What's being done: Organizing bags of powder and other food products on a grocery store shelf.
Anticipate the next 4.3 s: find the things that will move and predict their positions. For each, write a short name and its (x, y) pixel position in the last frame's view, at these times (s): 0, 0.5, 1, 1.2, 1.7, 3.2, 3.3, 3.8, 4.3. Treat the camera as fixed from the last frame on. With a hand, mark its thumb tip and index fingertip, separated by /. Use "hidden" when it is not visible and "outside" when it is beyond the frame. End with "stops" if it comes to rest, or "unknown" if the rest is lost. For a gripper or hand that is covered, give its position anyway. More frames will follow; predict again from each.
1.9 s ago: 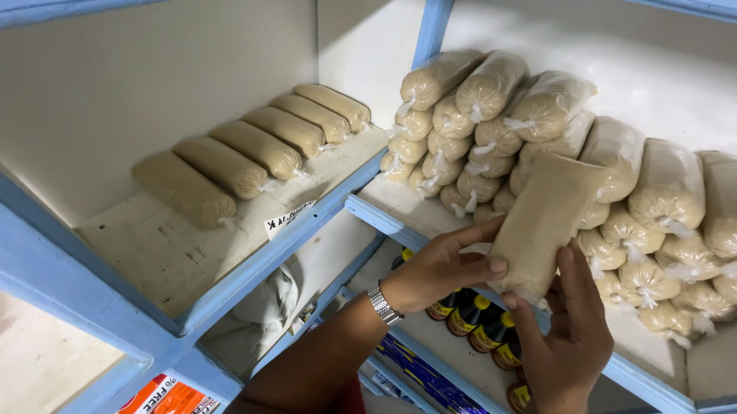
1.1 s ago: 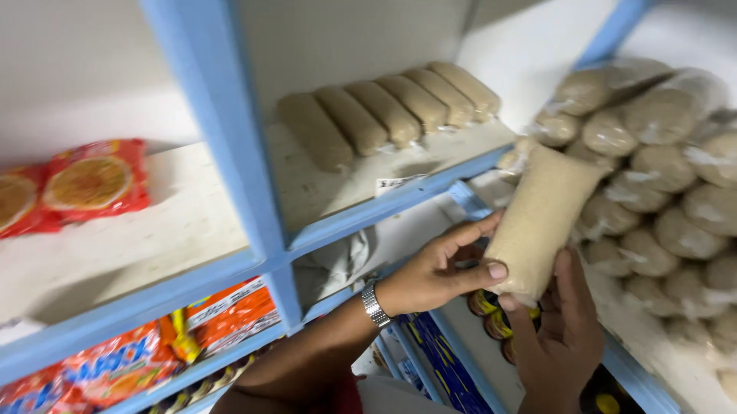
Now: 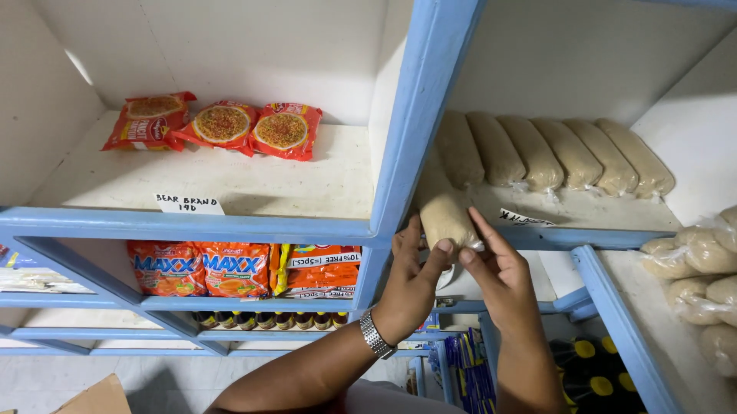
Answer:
clear bag of brown sugar: (442, 205) (442, 198) (440, 188) (432, 184) (431, 191) (425, 168) stops
left hand: (447, 246)/(432, 217) (452, 253)/(420, 202) (445, 234)/(429, 208) (444, 248)/(431, 204) (434, 278)/(433, 231) (460, 200)/(427, 172) (467, 205)/(431, 170) (500, 272)/(492, 213) (529, 268)/(537, 237)
right hand: (462, 253)/(471, 213) (460, 242)/(471, 203) (453, 230)/(465, 195) (449, 224)/(459, 192) (446, 239)/(453, 221) (436, 217)/(446, 189) (437, 216)/(449, 186) (448, 257)/(448, 231) (458, 304)/(470, 268)

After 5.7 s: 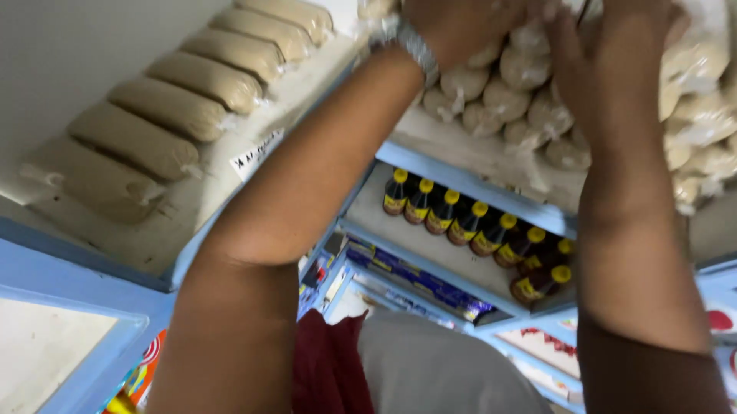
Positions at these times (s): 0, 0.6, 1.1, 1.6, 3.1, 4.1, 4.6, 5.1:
clear bag of brown sugar: hidden hidden hidden (527, 10) (273, 25) outside outside outside

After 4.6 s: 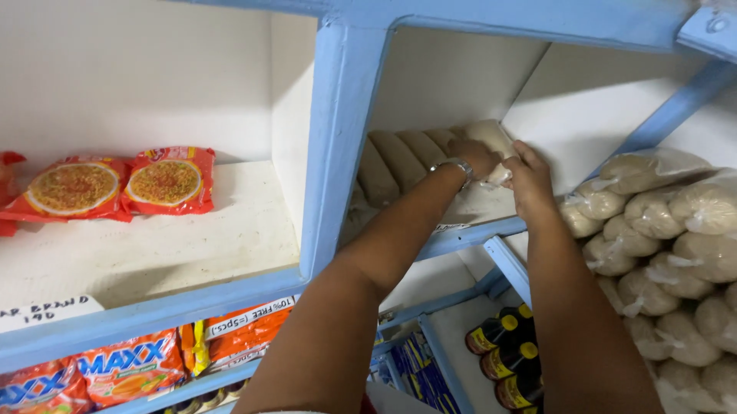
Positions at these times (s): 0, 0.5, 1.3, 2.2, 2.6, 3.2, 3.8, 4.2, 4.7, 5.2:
clear bag of brown sugar: (491, 147) (500, 146) (507, 143) (505, 150) (503, 144) stops
clear bag of brown sugar: (707, 205) (707, 205) (707, 205) (707, 205) (707, 205) (707, 205) (707, 205) (707, 205) (693, 210) (698, 203)
left hand: (499, 159)/(486, 163) (503, 166)/(495, 166) (511, 153)/(499, 153) (493, 155)/(487, 140) (493, 166)/(490, 137) (498, 140)/(503, 129) (534, 168)/(556, 138) (570, 197)/(587, 169) (681, 226)/(686, 181) (701, 213)/(693, 170)
right hand: (508, 159)/(515, 141) (522, 166)/(531, 150) (518, 170)/(537, 157) (512, 184)/(536, 160) (500, 183)/(528, 155) (498, 180)/(528, 139) (490, 161)/(504, 145) (513, 242)/(545, 218) (681, 300)/(723, 274) (668, 255)/outside

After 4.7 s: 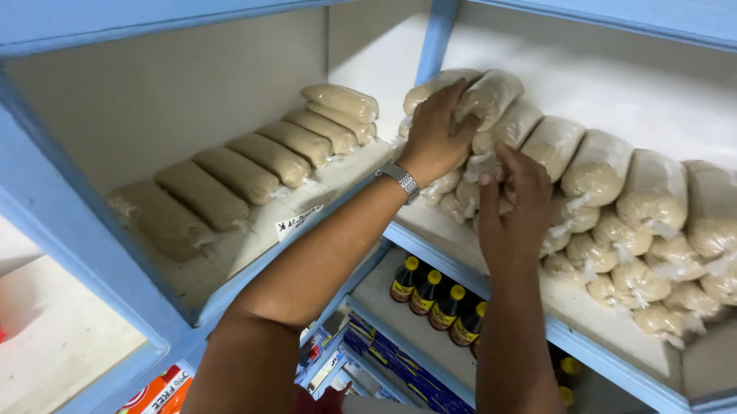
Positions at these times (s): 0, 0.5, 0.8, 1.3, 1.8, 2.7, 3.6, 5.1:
clear bag of brown sugar: (488, 99) (491, 91) (496, 91) (483, 110) (478, 119) (469, 155) (454, 181) (313, 143)
left hand: (476, 117)/(465, 79) (486, 100)/(470, 68) (492, 102)/(481, 72) (479, 123)/(468, 86) (469, 153)/(459, 112) (449, 197)/(436, 159) (436, 230)/(424, 181) (322, 145)/(312, 159)
right hand: (488, 177)/(500, 145) (477, 144)/(516, 106) (474, 146)/(510, 108) (472, 157)/(498, 123) (461, 176)/(494, 130) (449, 221)/(493, 181) (434, 253)/(476, 206) (324, 163)/(330, 137)

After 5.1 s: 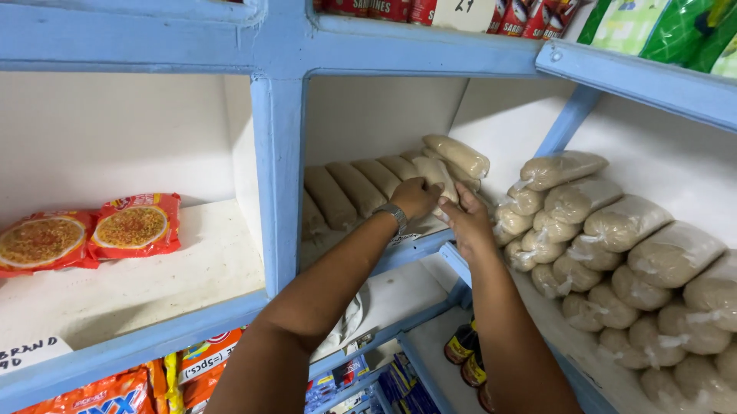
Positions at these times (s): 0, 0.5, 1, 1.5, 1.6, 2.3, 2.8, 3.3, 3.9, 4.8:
clear bag of brown sugar: (435, 182) (438, 172) (439, 167) (442, 168) (440, 167) (443, 161) (440, 162) (440, 161) (436, 167) (439, 168)
left hand: (442, 185)/(427, 195) (450, 180)/(432, 187) (445, 185)/(435, 177) (439, 192)/(441, 169) (439, 191)/(444, 164) (435, 183)/(436, 156) (432, 183)/(434, 156) (432, 182)/(434, 162) (422, 151)/(431, 138) outside
right hand: (442, 200)/(450, 181) (449, 189)/(464, 167) (455, 186)/(480, 166) (463, 186)/(470, 182) (462, 188)/(470, 179) (455, 193)/(474, 172) (446, 197)/(472, 172) (456, 192)/(471, 173) (448, 192)/(462, 166) (463, 316)/(469, 293)

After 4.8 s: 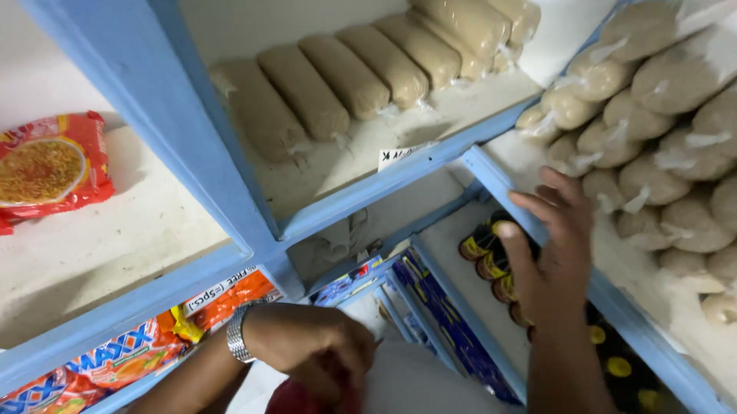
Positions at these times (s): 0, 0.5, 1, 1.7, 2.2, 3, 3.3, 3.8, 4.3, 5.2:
clear bag of brown sugar: hidden hidden hidden outside outside outside outside outside outside (511, 111)
right hand: (505, 221)/(516, 193) (620, 285)/(650, 263) outside outside outside outside outside outside (718, 339)/outside (488, 191)/(526, 156)

